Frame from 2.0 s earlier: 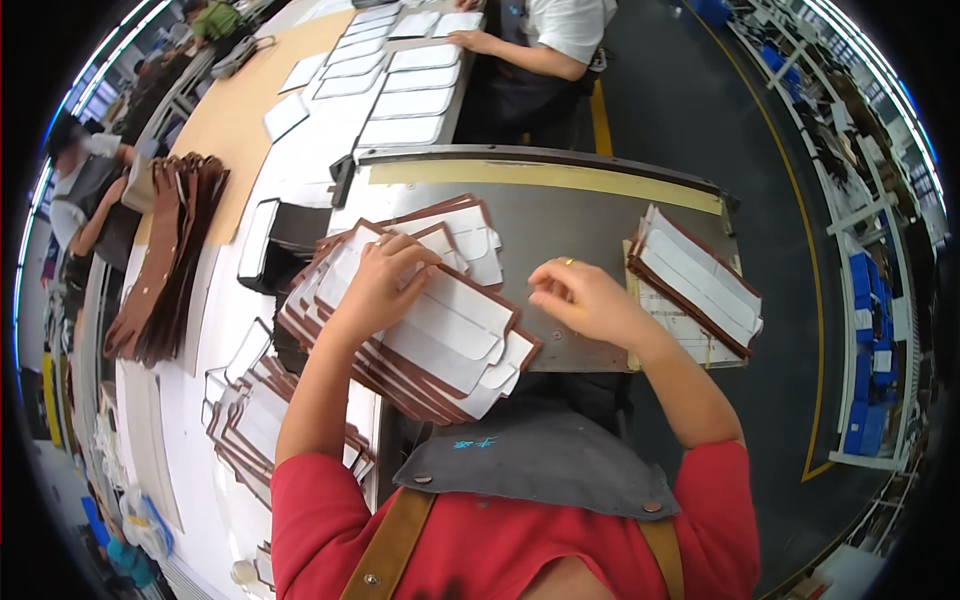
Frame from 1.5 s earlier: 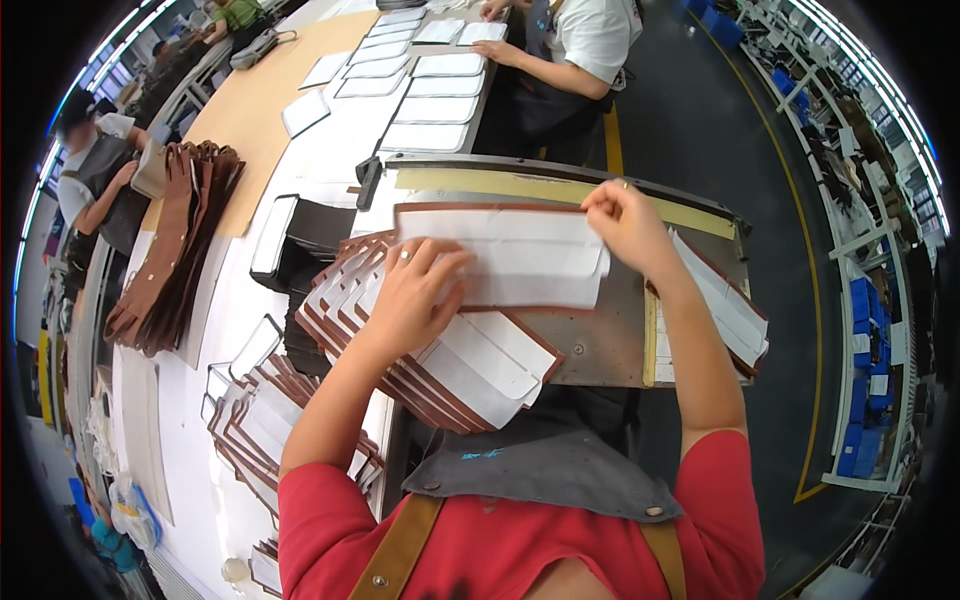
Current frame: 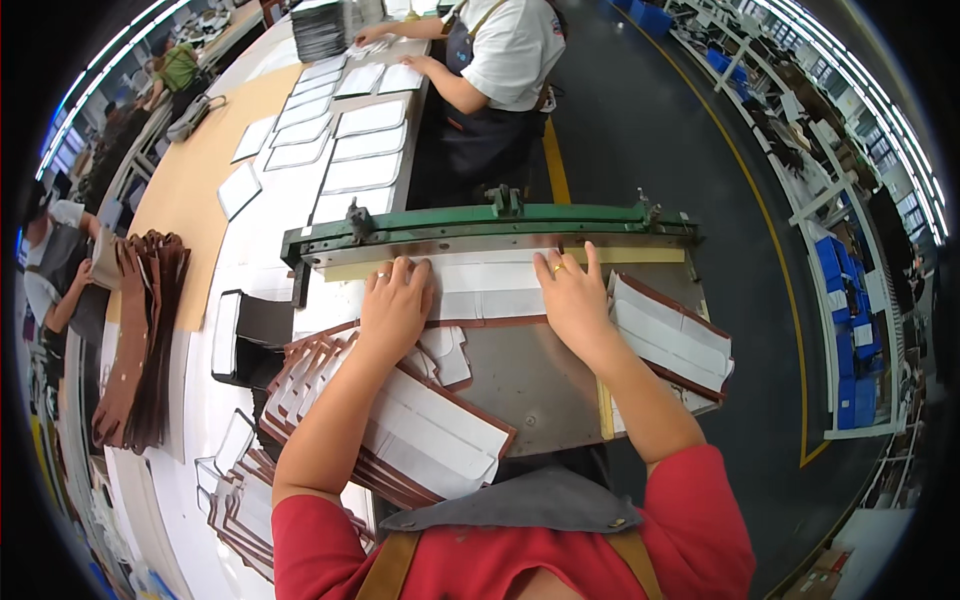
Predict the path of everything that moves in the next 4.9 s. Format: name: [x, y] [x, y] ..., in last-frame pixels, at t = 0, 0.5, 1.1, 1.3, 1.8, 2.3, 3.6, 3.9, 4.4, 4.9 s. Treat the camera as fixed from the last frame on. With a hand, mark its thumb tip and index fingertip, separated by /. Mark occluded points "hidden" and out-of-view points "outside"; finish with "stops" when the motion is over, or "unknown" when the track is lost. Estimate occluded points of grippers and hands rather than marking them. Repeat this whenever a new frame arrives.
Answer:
brown leather panel with white lining: [487, 286] [471, 296] [477, 301] [479, 298] [480, 298] [461, 239] [488, 274] [487, 277] [485, 285] [475, 287]
left hand: [425, 289]/[426, 262] [415, 284]/[398, 253] [417, 287]/[419, 265] [414, 286]/[418, 263] [409, 285]/[402, 252] [420, 217]/[418, 217] [448, 281]/[443, 251] [446, 284]/[448, 261] [444, 292]/[448, 269] [432, 287]/[421, 254]
right hand: [555, 284]/[544, 254] [528, 286]/[526, 265] [547, 270]/[537, 266] [552, 275]/[555, 258] [557, 269]/[561, 263] [548, 213]/[562, 180] [532, 279]/[521, 254] [531, 279]/[521, 254] [530, 288]/[521, 266] [464, 266]/[451, 258]

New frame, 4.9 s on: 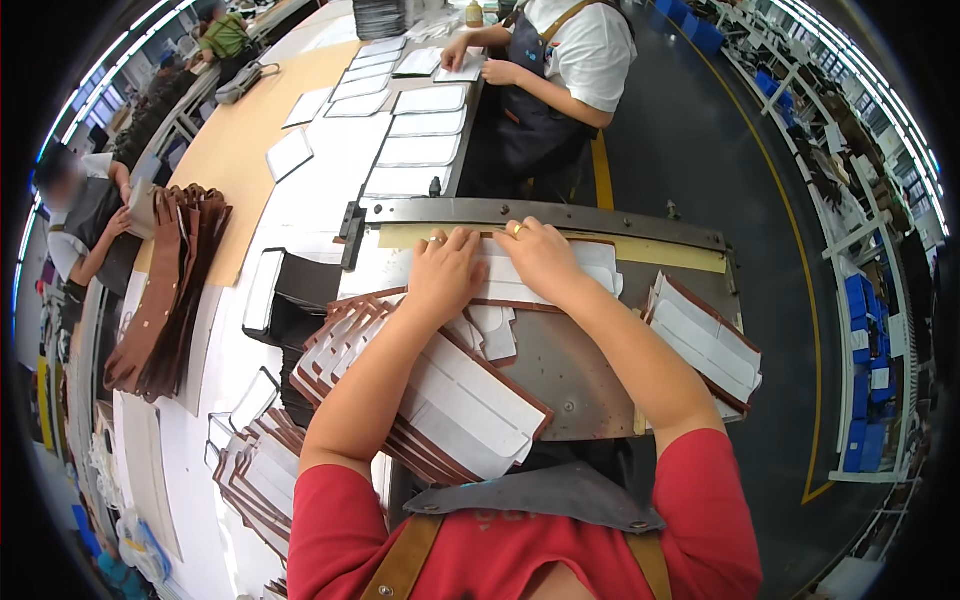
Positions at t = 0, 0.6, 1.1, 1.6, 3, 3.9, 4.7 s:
brown leather panel with white lining: [522, 273] [535, 271] [702, 333] stops
brown leather panel with white lining: [468, 400] [468, 400] [470, 412] [469, 403] [521, 271] [522, 263] [518, 275]
left hand: [480, 268]/[473, 235] [473, 263]/[463, 227] [471, 374]/[485, 357] [482, 370]/[484, 365] [480, 265]/[474, 235] [473, 267]/[472, 239] [457, 256]/[452, 228]
right hand: [514, 251]/[502, 242] [612, 275]/[624, 276] [772, 357]/[774, 357] [663, 359]/[668, 353] [591, 277]/[590, 250] [596, 275]/[590, 246] [579, 277]/[580, 253]

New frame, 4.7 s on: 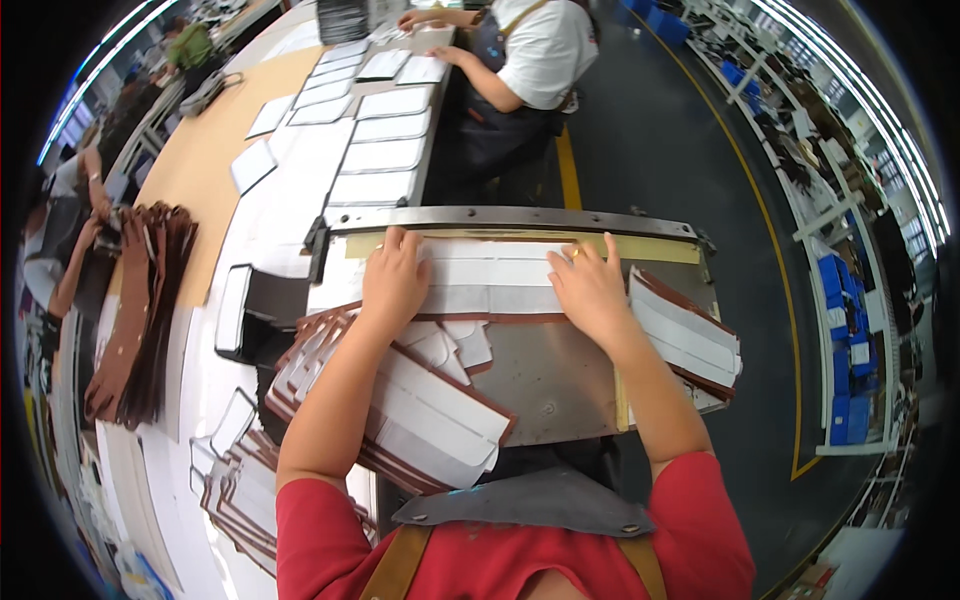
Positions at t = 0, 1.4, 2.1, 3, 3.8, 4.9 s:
brown leather panel with white lining: [489, 279] [504, 249] [523, 248] [506, 267] [503, 267] [495, 274]
left hand: [426, 262]/[419, 234] [445, 266]/[457, 247] [410, 222]/[414, 201] [450, 275]/[444, 245] [457, 271]/[452, 240] [442, 273]/[434, 238]
right hand: [551, 276]/[550, 252] [518, 301]/[523, 322] [556, 264]/[558, 276] [555, 275]/[553, 245] [550, 270]/[545, 242] [502, 253]/[494, 246]

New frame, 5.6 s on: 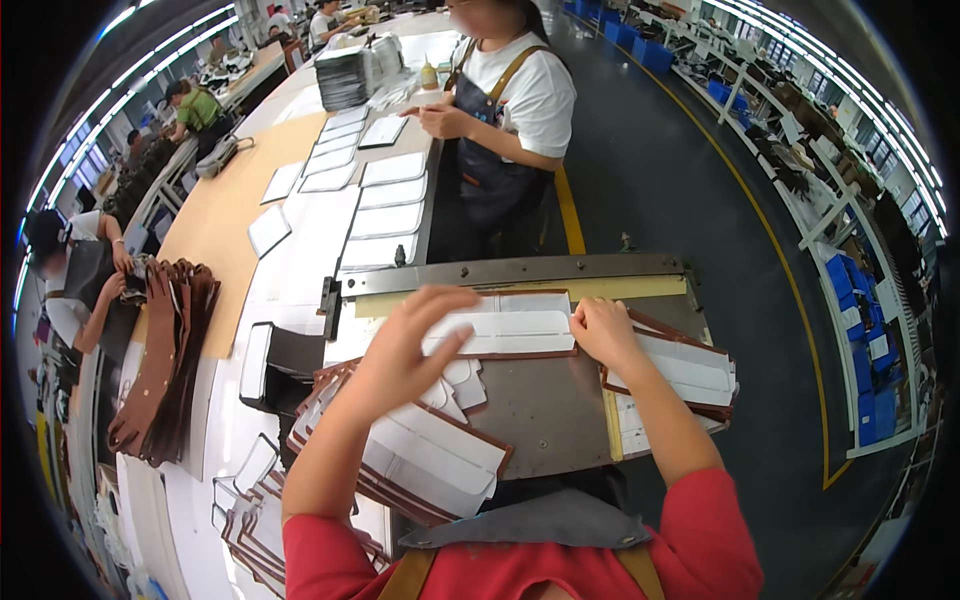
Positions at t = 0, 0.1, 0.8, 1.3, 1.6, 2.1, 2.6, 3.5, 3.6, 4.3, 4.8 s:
brown leather panel with white lining: [498, 325] [495, 325] [496, 325] [483, 326] [527, 318] [679, 365] [669, 361] [672, 347] stops
brown leather panel with white lining: [434, 450] [434, 450] [434, 450] [434, 450] [434, 450] [434, 450] [434, 450] [434, 450] [434, 450] [413, 442] [425, 401]
left hand: [466, 332]/[474, 300] [498, 555]/[561, 504] outside outside outside outside outside outside outside/[468, 594] [347, 395]/[347, 385] [328, 359]/[325, 351]
right hand: [573, 319]/[581, 320] [573, 319]/[580, 316] [574, 321]/[576, 311] [564, 319]/[559, 305] [614, 320]/[612, 303] [752, 373]/[755, 356] [629, 402]/[625, 363] [554, 402]/[550, 377] [499, 438]/[490, 409] [472, 434]/[476, 418] [504, 400]/[506, 394]

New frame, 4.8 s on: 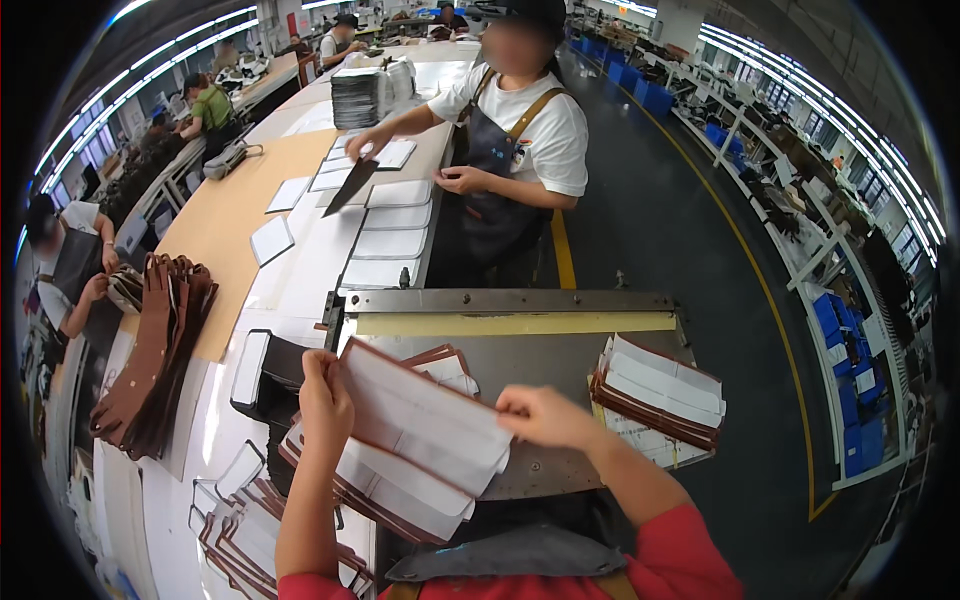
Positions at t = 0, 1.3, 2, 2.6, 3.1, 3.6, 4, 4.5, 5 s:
brown leather panel with white lining: [425, 415] [481, 347] [479, 346] [476, 352] [474, 362] [474, 365] [480, 363] [476, 370] [469, 337]
left hand: [330, 368]/[328, 359] [441, 353]/[434, 325] [440, 351]/[433, 321] [435, 356]/[433, 329] [424, 347]/[419, 320] [423, 349]/[426, 328] [421, 347]/[420, 329] [422, 323]/[410, 301] [404, 298]/[398, 282]
right hand: [499, 421]/[501, 416] [540, 352]/[538, 323] [533, 356]/[526, 329] [537, 363]/[524, 333] [517, 354]/[512, 331] [501, 344]/[500, 334] [554, 347]/[548, 329] [502, 353]/[507, 339] [485, 350]/[478, 358]

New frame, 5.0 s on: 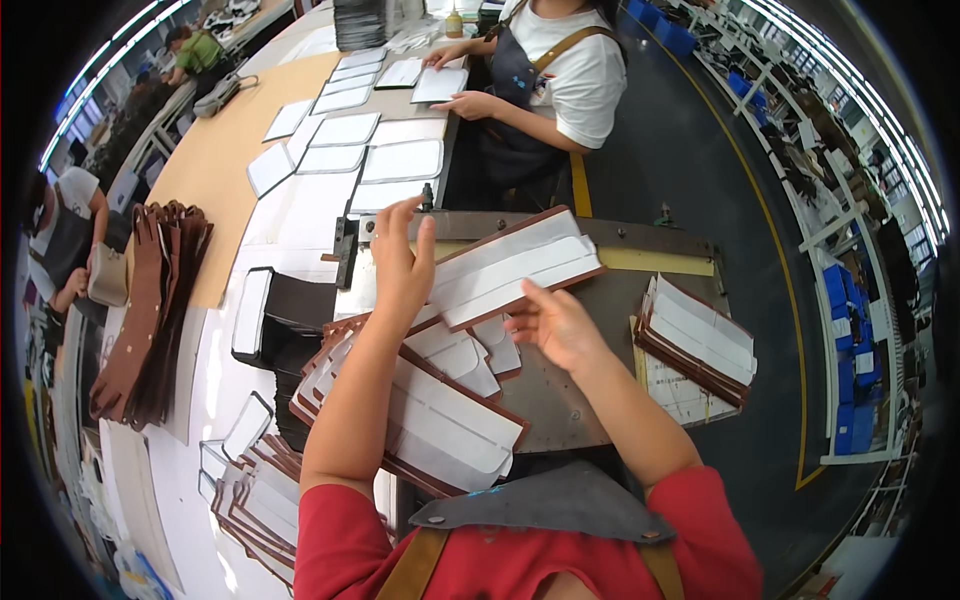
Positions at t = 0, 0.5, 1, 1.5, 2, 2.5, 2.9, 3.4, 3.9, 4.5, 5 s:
brown leather panel with white lining: [507, 270] [495, 280] [511, 276] [514, 282] [508, 286] [508, 294] [514, 293] [648, 292] [702, 324] stops
brown leather panel with white lining: [442, 420] [442, 420] [442, 420] [442, 420] [442, 420] [442, 420] [442, 420] [442, 420] [447, 428] [494, 365] [512, 334]
left hand: [431, 224]/[424, 206] [479, 292]/[476, 268] [487, 290]/[484, 257] [485, 296]/[485, 262] [466, 288]/[470, 256] [461, 285]/[448, 255] [455, 285]/[449, 255] [446, 283]/[432, 263] [453, 409]/[463, 398] [473, 295]/[482, 281] [533, 431]/[548, 401]
right hand: [524, 284]/[514, 293] [540, 284]/[542, 257] [558, 284]/[553, 256] [557, 286]/[552, 259] [511, 276]/[508, 255] [537, 276]/[526, 265] [603, 285]/[611, 283] [728, 306]/[729, 314] [647, 344]/[649, 337] [568, 309]/[565, 302] [583, 273]/[581, 276]

